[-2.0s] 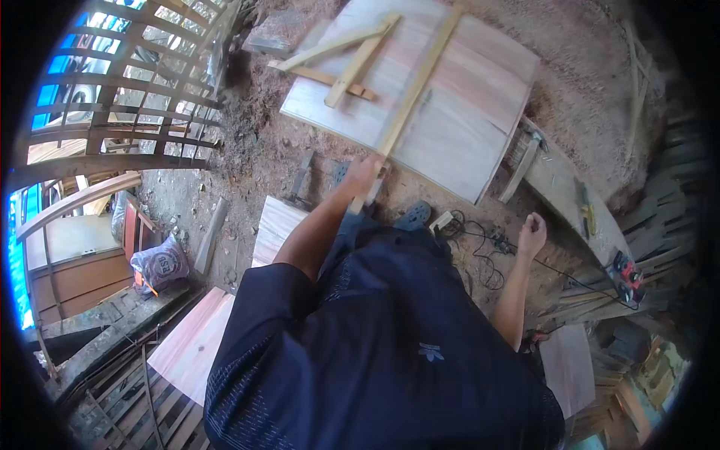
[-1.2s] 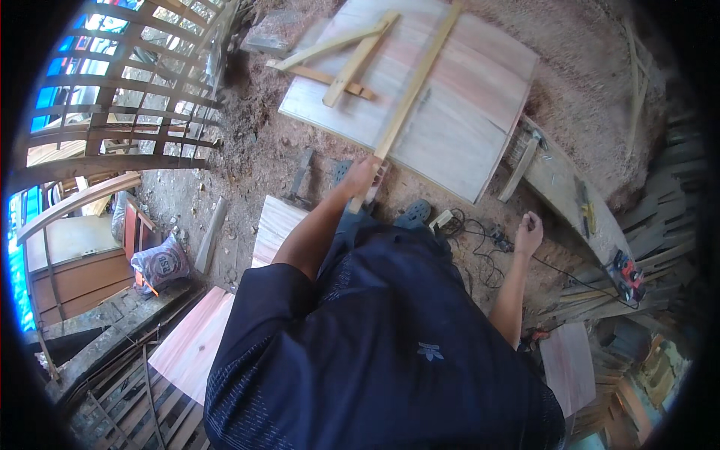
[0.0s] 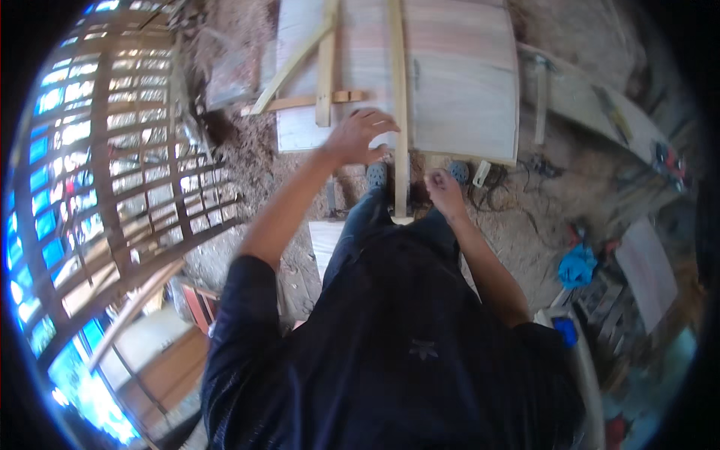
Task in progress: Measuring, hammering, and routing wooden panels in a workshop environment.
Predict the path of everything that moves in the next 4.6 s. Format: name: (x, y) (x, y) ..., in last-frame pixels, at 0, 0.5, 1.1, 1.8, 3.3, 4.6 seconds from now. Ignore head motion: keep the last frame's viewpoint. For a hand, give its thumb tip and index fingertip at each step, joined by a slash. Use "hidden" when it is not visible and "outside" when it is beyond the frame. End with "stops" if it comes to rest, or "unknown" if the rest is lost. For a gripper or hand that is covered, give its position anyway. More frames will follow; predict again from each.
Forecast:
long wooden strip: (401, 96) (398, 64) (381, 56) (406, 160) (571, 262) (581, 247)
red circular saw: (576, 233) (576, 233) (576, 233) (576, 233) (576, 233) (598, 268)
left hand: (386, 144)/(395, 127) (402, 141)/(414, 138) (422, 162)/(415, 136) (514, 223)/(491, 200) (564, 252)/(554, 261) (581, 235)/(571, 240)
right hand: (428, 176)/(428, 172) (403, 164)/(410, 163) (432, 179)/(435, 180) (560, 254)/(561, 235) (569, 257)/(569, 254) (603, 271)/(600, 269)

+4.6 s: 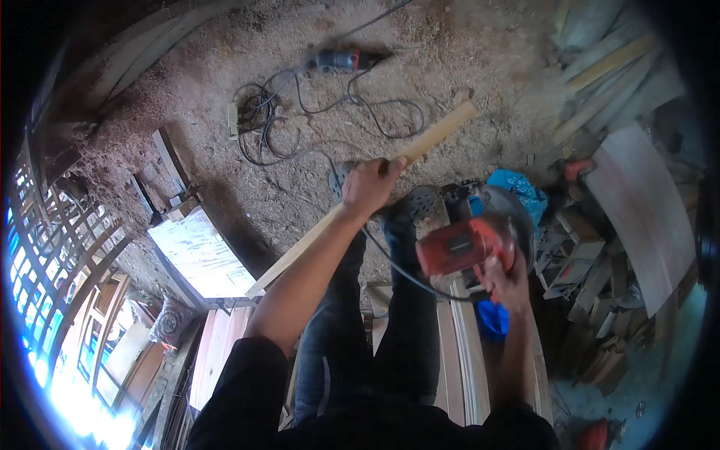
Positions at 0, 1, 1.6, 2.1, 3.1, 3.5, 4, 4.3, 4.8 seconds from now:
long wooden strip: (354, 204) (336, 247) (316, 177) (367, 175) (345, 233) (343, 239) (343, 243) (333, 245) (299, 231)
red circular saw: (478, 242) (473, 287) (473, 297) (512, 285) (498, 261) (502, 265) (493, 268) (492, 263) (500, 249)
left hand: (404, 161)/(388, 177) (360, 196)/(366, 198) (324, 69)/(327, 58) (395, 137)/(401, 148) (431, 197)/(425, 191) (440, 203)/(432, 195) (439, 207)/(435, 199) (440, 206)/(437, 202) (395, 190)/(396, 181)
right hand: (491, 255)/(488, 243) (478, 328)/(487, 309) (474, 326)/(487, 309) (514, 332)/(525, 312) (520, 311)/(536, 278) (521, 319)/(535, 288) (514, 318)/(524, 289) (517, 311)/(524, 284) (517, 292)/(524, 267)

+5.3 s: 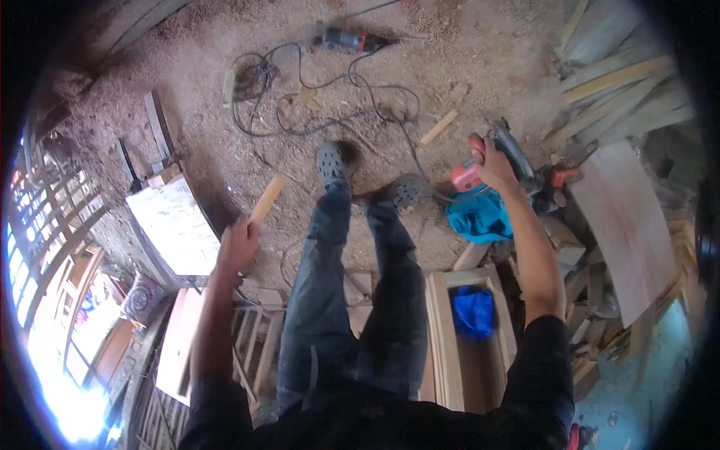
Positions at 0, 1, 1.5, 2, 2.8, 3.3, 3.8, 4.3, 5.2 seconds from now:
long wooden strip: (250, 228) (270, 265) (268, 322) (254, 332) (92, 266) hidden hidden hidden hidden
red circular saw: (493, 166) (483, 135) stops
short wooden offcut: (439, 126) (437, 134) (428, 144) (305, 221) hidden hidden hidden hidden hidden
left hand: (254, 223)/(251, 228) (267, 275)/(266, 280) (270, 329)/(271, 332) (251, 344)/(261, 344) (55, 256)/(68, 254) unknown
right hand: (477, 153)/(485, 143) (447, 117)/(455, 122) (446, 145)/(457, 129) (301, 195)/(321, 175) (32, 263)/(28, 248) unknown

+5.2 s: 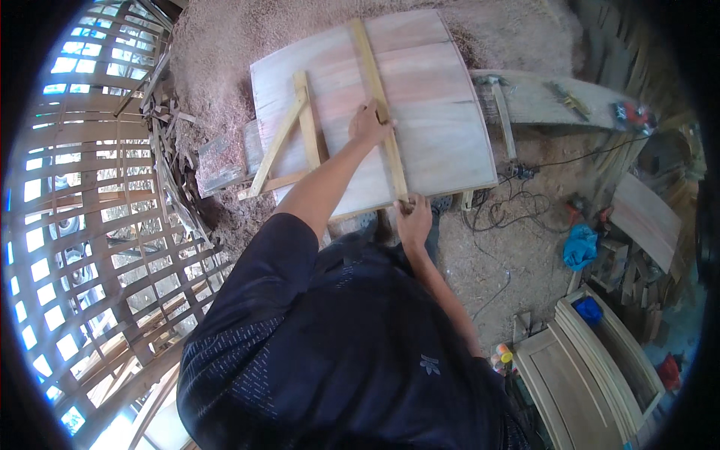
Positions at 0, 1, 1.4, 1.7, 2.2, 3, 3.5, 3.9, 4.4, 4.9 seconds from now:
long wooden strip: (381, 110) (383, 114) (387, 110) (372, 114) (357, 117) (373, 104) (373, 104) (373, 104) (376, 109) (373, 111)
small metal nail: hidden hidden hidden hidden hidden (436, 119) (378, 104) (343, 46) stops
left hand: (393, 124)/(374, 102) (399, 124)/(375, 105) (400, 123)/(382, 106) (387, 123)/(372, 107) (379, 134)/(355, 122) (439, 125)/(436, 119) (386, 98)/(387, 98) (348, 46)/(343, 47) stops
right hand: (399, 204)/(411, 197) (410, 203)/(421, 199) (411, 203)/(423, 199) (441, 199)/(450, 192) (525, 103)/(529, 101) (440, 115)/(438, 111) (477, 114)/(474, 107) (505, 128)/(508, 120) stops

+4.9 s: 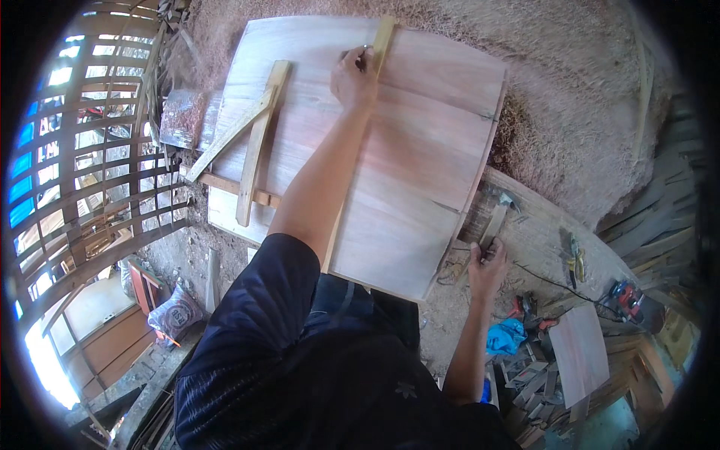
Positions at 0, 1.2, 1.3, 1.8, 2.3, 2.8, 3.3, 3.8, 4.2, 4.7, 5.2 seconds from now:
long wooden strip: (359, 135) (380, 99) (382, 100) (378, 99) (376, 116) (370, 112) (361, 154) (364, 163) (368, 163) (368, 158) (365, 148)
claw hammer with wooden handle: (493, 227) (449, 83) (451, 83) (427, 66) (493, 149) (488, 147) (490, 174) (427, 147) (399, 139) (401, 143) (416, 141)
left hand: (369, 52)/(366, 52) (376, 58)/(377, 56) (376, 58)/(377, 55) (376, 57)/(376, 56) (377, 56)/(374, 55) (375, 57)/(371, 55) (366, 107)/(363, 108) (362, 130)/(359, 129) (363, 131)/(362, 130) (364, 130)/(362, 128) (363, 140)/(355, 135)
right hand: (478, 246)/(493, 238) (447, 118)/(450, 104) (447, 116)/(451, 102) (437, 91)/(445, 76) (478, 172)/(493, 163) (476, 173)/(490, 164) (477, 198)/(489, 186) (440, 180)/(446, 156) (419, 167)/(420, 139) (417, 168)/(422, 143) (427, 179)/(435, 150)

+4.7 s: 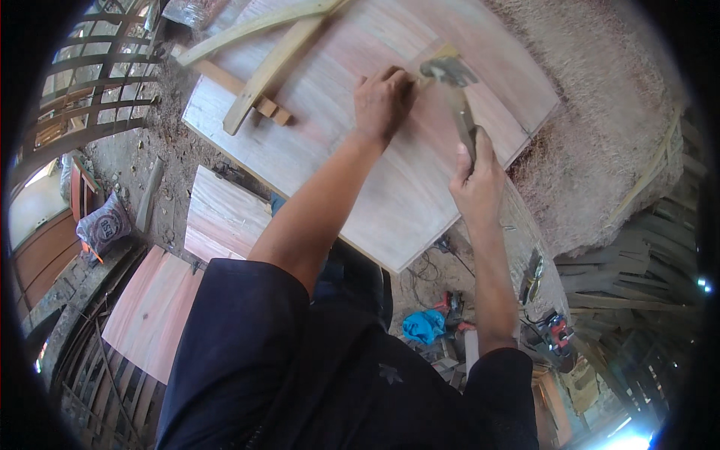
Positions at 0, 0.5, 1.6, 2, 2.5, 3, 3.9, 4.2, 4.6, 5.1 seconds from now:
long wooden strip: (394, 112) (397, 101) (394, 101) (400, 101) (396, 96) (372, 101) (367, 96) (378, 106) (376, 106) (372, 109)
claw hammer with wooden handle: (462, 116) (485, 123) (481, 112) (453, 107) (509, 139) (509, 234) (481, 226) stops
left hand: (413, 84)/(412, 82) (409, 94)/(402, 85) (411, 99)/(402, 89) (409, 97)/(400, 88) (408, 100)/(398, 90) (404, 75)/(392, 65) (342, 120)/(330, 93) (351, 164)/(343, 141) (353, 158)/(343, 135) (320, 151)/(314, 133)
right hand: (463, 146)/(477, 126) (473, 161)/(489, 139) (467, 138)/(481, 118) (462, 139)/(473, 118) (490, 172)/(506, 158) (492, 247)/(504, 244) (496, 232)/(506, 225) (505, 234)/(508, 227) (507, 231)/(509, 226) (512, 234)/(514, 227)

